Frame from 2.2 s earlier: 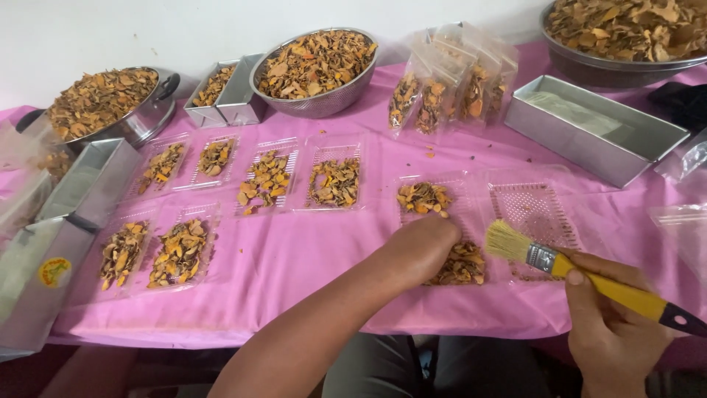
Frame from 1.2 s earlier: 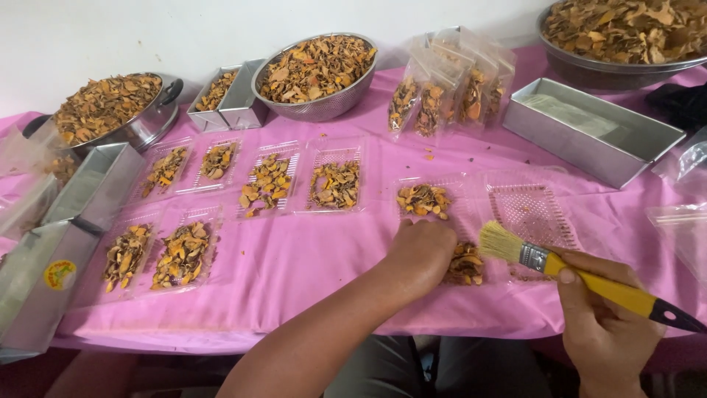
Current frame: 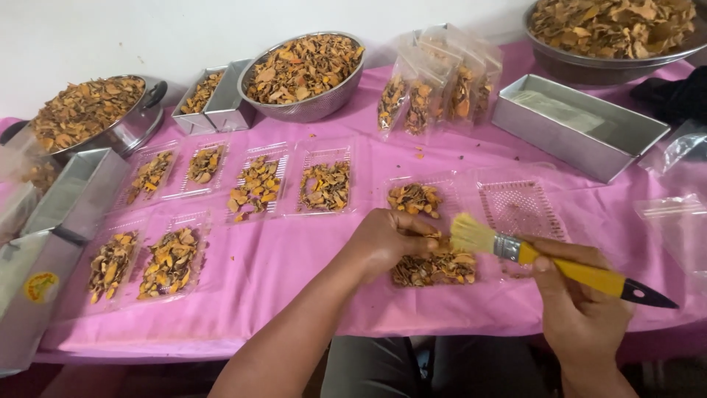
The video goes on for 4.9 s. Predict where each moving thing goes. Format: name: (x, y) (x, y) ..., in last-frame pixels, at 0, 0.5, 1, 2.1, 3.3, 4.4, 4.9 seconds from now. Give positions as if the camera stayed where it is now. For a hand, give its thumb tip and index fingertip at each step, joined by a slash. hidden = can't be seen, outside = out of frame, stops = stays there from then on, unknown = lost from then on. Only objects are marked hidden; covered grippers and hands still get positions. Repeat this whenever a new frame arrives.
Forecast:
yellow-handled paintbrush: (555, 262) (529, 264) (553, 253) (514, 277) (590, 253) (590, 258) (584, 258)
dried orange root slice: (437, 237) (431, 233) (441, 245) (429, 224) (432, 177) hidden hidden
left hand: (438, 248)/(439, 237) (431, 237)/(434, 224) (441, 255)/(442, 243) (428, 220)/(424, 209) (411, 182)/(436, 175) (417, 201)/(418, 205) (448, 260)/(447, 263)
right hand: (538, 260)/(537, 245) (510, 265)/(510, 253) (541, 249)/(538, 234) (497, 277)/(494, 261) (583, 248)/(585, 242) stops

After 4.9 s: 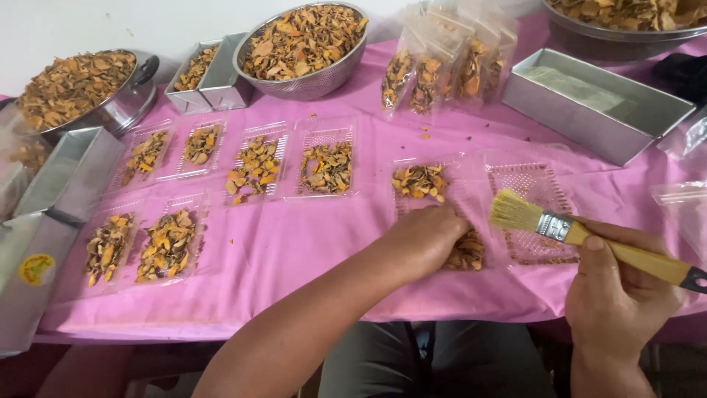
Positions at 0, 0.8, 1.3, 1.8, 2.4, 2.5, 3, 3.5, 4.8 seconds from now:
yellow-handled paintbrush: (601, 243) (541, 256) (532, 250) (566, 243) (547, 265) (524, 285) (603, 228) (596, 238) (598, 243)
dried orange root slice: hidden hidden (439, 217) (448, 221) (441, 213) (437, 208) (430, 184) hidden hidden
left hand: (456, 245)/(455, 247) (434, 232)/(459, 218) (441, 234)/(444, 203) (444, 228)/(442, 202) (441, 217)/(438, 196) (433, 216)/(430, 193) (430, 188)/(424, 167) (396, 173)/(432, 157) (438, 240)/(440, 251)
right hand: (597, 236)/(599, 227) (522, 257)/(525, 243) (511, 251)/(511, 236) (554, 238)/(563, 224) (532, 262)/(540, 245) (509, 285)/(510, 267) (606, 219)/(614, 217) (590, 229)/(596, 220) (588, 236)/(595, 230)

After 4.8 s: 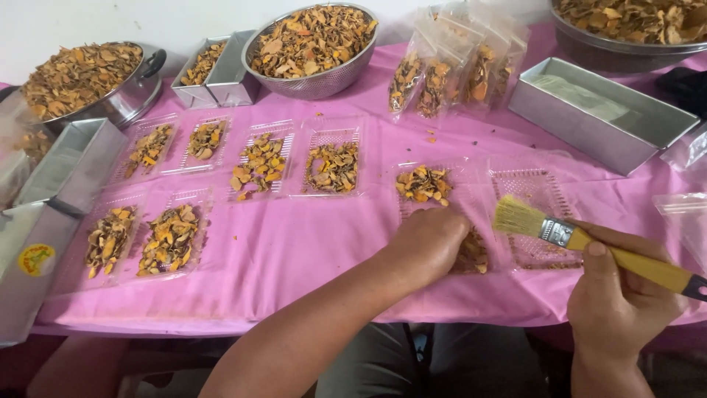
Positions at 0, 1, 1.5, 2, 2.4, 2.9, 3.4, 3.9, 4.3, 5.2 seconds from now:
yellow-handled paintbrush: (605, 249) (552, 267) (577, 269) (589, 266) (603, 268) (605, 269) (606, 269) (605, 269) (603, 270) (548, 270)
left hand: (445, 242)/(447, 253) (453, 228)/(456, 221) (402, 165)/(416, 177) (433, 233)/(436, 251) (441, 246)/(449, 259) (466, 269)/(461, 270) (461, 273)/(465, 273) (454, 268)/(439, 276) (452, 265)/(446, 266) (445, 223)/(441, 206)
right hand: (596, 241)/(603, 235) (535, 262)/(537, 252) (555, 262)/(563, 251) (576, 255)/(582, 242) (588, 257)/(597, 246) (592, 258)/(597, 250) (591, 257)/(600, 249) (592, 257)/(599, 247) (589, 258)/(594, 249) (530, 267)/(535, 248)

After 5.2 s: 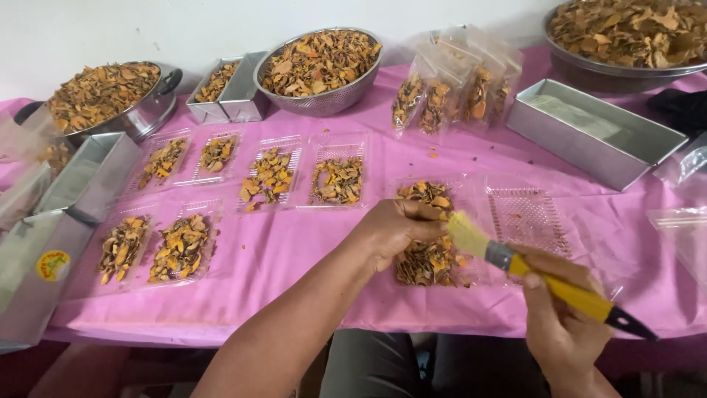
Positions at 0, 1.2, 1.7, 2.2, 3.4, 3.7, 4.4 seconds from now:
yellow-handled paintbrush: (545, 277) (561, 280) (570, 276) stops
left hand: (446, 233)/(442, 217) (445, 240)/(437, 229) (412, 199)/(434, 191) (431, 224)/(416, 230) (407, 244)/(422, 262) (434, 245)/(442, 260) (406, 249)/(451, 236)
right hand: (527, 275)/(532, 257) (551, 274)/(552, 264) (553, 267)/(557, 258) (558, 270)/(564, 261) stops

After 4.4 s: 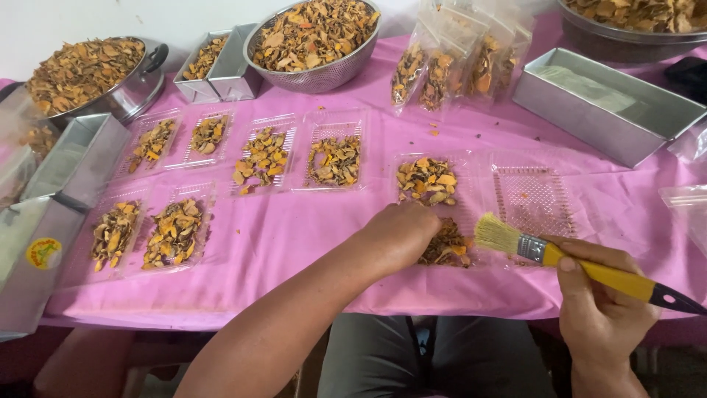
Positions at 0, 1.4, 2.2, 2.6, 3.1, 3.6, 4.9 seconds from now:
yellow-handled paintbrush: (581, 265) (558, 237) (547, 269) (592, 234) (596, 243) (599, 250) (595, 254)
dried orange root slice: hidden (452, 211) (446, 201) (443, 173) hidden hidden hidden
left hand: (406, 233)/(453, 219) (449, 214)/(450, 204) (442, 209)/(442, 196) (443, 180)/(444, 173) (408, 171)/(419, 179) (425, 232)/(442, 242) (431, 245)/(432, 258)
right hand: (564, 257)/(571, 249) (550, 238)/(549, 227) (532, 263)/(526, 252) (581, 227)/(589, 217) (584, 234)/(589, 225) (587, 241)/(591, 230) (579, 247)/(587, 237)

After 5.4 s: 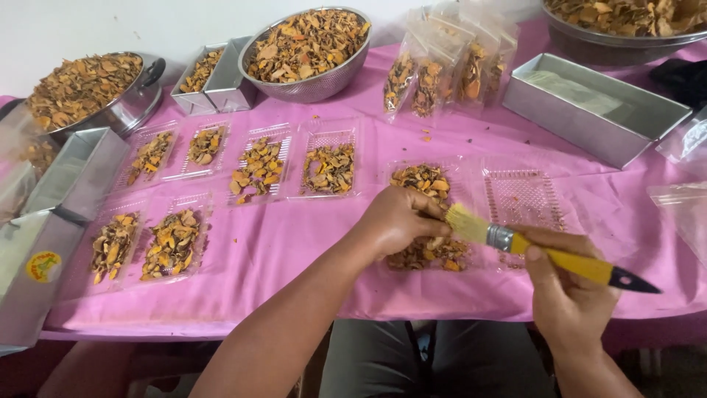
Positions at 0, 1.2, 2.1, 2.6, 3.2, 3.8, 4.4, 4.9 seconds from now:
yellow-handled paintbrush: (546, 251) (547, 244) (559, 249) (586, 249) (466, 221) (488, 203) (528, 215) (529, 221)
dried orange root slice: (446, 223) (442, 222) (426, 178) hidden hidden hidden hidden hidden
left hand: (451, 233)/(449, 222) (444, 220)/(437, 214) (432, 190)/(429, 183) (406, 180)/(420, 187) (404, 172)/(441, 145) (392, 217)/(417, 206) (447, 260)/(443, 266) (433, 254)/(430, 263)
right hand: (531, 249)/(532, 238) (537, 239)/(536, 232) (545, 244)/(541, 233) (578, 244)/(578, 235) (458, 227)/(453, 215) (478, 213)/(477, 191) (518, 222)/(518, 201) (518, 226)/(517, 207)

